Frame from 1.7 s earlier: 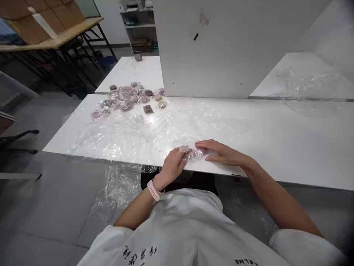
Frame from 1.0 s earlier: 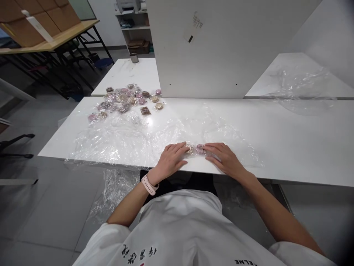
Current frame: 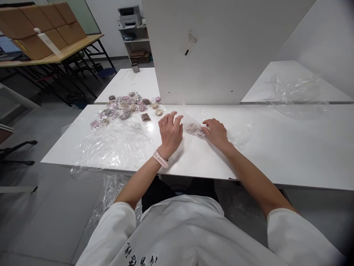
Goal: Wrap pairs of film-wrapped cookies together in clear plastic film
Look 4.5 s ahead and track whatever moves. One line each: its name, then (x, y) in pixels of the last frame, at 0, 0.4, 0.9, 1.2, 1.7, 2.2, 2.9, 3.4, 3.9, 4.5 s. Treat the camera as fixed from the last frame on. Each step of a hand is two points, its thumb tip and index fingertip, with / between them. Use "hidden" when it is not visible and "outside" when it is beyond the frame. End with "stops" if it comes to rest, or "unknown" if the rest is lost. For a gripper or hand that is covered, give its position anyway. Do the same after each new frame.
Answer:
cookie pair in clear plastic film: (195, 129) (194, 130) (203, 133) (205, 133) (200, 132) (198, 129) (272, 88) (256, 97) stops
clear plastic film sheet: (113, 146) (113, 146) (113, 146) (113, 146) (113, 146) (113, 146) (113, 146) (113, 146) (113, 146) (198, 148)
left hand: (181, 126)/(184, 120) (185, 121)/(186, 119) (196, 135)/(201, 130) (199, 136)/(201, 134) (200, 135)/(198, 130) (194, 124)/(193, 121) (190, 120)/(193, 121) (200, 121)/(206, 119) (177, 167)/(187, 162) (188, 153)/(186, 141)
right hand: (204, 126)/(202, 124) (204, 131)/(194, 129) (216, 143)/(212, 141) (211, 142)/(212, 128) (205, 135)/(200, 132) (195, 136)/(194, 125) (260, 89)/(274, 85) unknown

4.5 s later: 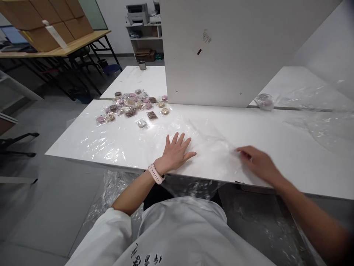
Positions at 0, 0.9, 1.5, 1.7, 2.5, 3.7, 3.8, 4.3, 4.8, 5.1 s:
clear plastic film sheet: (205, 149) (209, 143) (216, 142) (216, 142) (207, 139) (212, 143) (213, 143) (213, 140) (212, 139) (208, 137)
square brown wrapped cookie: (152, 115) (153, 117) (212, 145) (209, 151) (206, 146) (210, 158) (211, 158) (213, 150) (211, 148) (211, 141)
pale wrapped cookie: (142, 123) (142, 123) (142, 123) (142, 123) (142, 123) (202, 159) (202, 158) (200, 150) (203, 148) (200, 140)
left hand: (195, 154)/(192, 142) (158, 118)/(155, 116) (219, 167)/(223, 154) (203, 176)/(210, 150) (174, 141)/(171, 144) (201, 165)/(199, 158) (202, 161)/(198, 158) (203, 141)/(194, 148) (199, 154)/(200, 148) (199, 132)/(195, 132)
right hand: (243, 151)/(238, 150) (207, 144)/(203, 135) (219, 139)/(212, 130) (229, 159)/(225, 145) (239, 150)/(241, 154) (211, 163)/(207, 154) (214, 163)/(208, 155) (218, 149)/(214, 151) (221, 154)/(216, 149) (220, 136)/(220, 141)

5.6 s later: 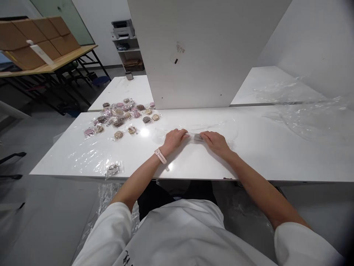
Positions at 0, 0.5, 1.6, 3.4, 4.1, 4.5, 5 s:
clear plastic film sheet: (195, 135) (194, 131) (213, 134) (241, 113) (239, 99) stops
pale wrapped cookie: (189, 137) (189, 129) hidden hidden hidden hidden hidden
left hand: (187, 135)/(186, 134) (183, 125)/(174, 119) (203, 134)/(205, 130) (189, 122)/(190, 121) (187, 124)/(191, 122) (172, 152)/(169, 138) (143, 143)/(137, 133)
right hand: (202, 135)/(199, 136) (203, 129)/(202, 131) (226, 135)/(228, 140) (240, 110)/(248, 104) (235, 114)/(244, 107) (222, 139)/(226, 130) (224, 143)/(225, 135)

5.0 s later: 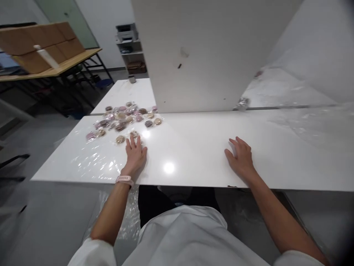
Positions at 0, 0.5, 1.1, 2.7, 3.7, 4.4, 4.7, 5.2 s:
clear plastic film sheet: (313, 129) (319, 127) (214, 159) (216, 151) (203, 153) stops
round golden wrapped cookie: (134, 134) (134, 134) (134, 134) (134, 134) (135, 140) (160, 147) (173, 151) (202, 160)
round brown wrapped cookie: hidden hidden (137, 149) (137, 149) hidden hidden (204, 160) (190, 166)
left hand: (145, 148)/(139, 138) (146, 145)/(142, 140) (189, 155)/(190, 143) (192, 154)/(190, 140) (140, 141)/(136, 134) (179, 147)/(189, 143) (208, 174)/(204, 150) (134, 187)/(134, 181)
right hand: (228, 150)/(230, 140) (292, 142)/(296, 140) (257, 149)/(248, 142) (259, 124)/(259, 122) (193, 138)/(192, 131) (197, 133)/(193, 129) (201, 129)/(198, 128) (222, 196)/(220, 203)

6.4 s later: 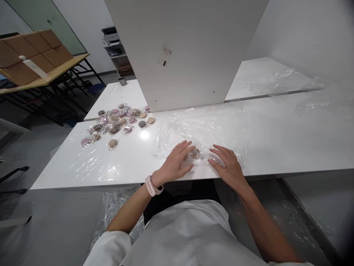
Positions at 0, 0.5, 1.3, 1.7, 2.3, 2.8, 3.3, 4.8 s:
clear plastic film sheet: (199, 137) (197, 137) (196, 142) (195, 142) (194, 136) (203, 133) (208, 132) (191, 133)
round brown wrapped cookie: (184, 155) (185, 151) (182, 148) (182, 148) (182, 139) hidden hidden hidden
left hand: (193, 163)/(195, 145) (181, 153)/(185, 148) (156, 163)/(153, 156) (175, 152)/(181, 149) (161, 130)/(151, 125) (194, 144)/(193, 134) (195, 152)/(196, 138) (188, 129)/(187, 128)
right hand: (210, 160)/(206, 151) (204, 153)/(195, 149) (190, 157)/(185, 147) (199, 160)/(194, 150) (190, 144)/(185, 136) (188, 146)/(185, 138) (227, 153)/(228, 148) (193, 139)/(191, 134)

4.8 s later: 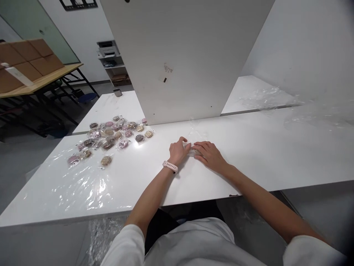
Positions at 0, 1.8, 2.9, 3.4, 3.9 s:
clear plastic film sheet: (193, 149) (227, 108) (231, 108) hidden hidden
clear plastic film sheet: (318, 124) (318, 124) (239, 156) (234, 174) (216, 167)
left hand: (189, 144)/(187, 142) (204, 153)/(203, 146) (202, 153)/(198, 143) (204, 166)/(204, 169) (145, 162)/(144, 161)
right hand: (194, 155)/(192, 149) (224, 105)/(225, 105) (234, 191)/(223, 182) (263, 149)/(264, 148) (266, 129)/(267, 130)

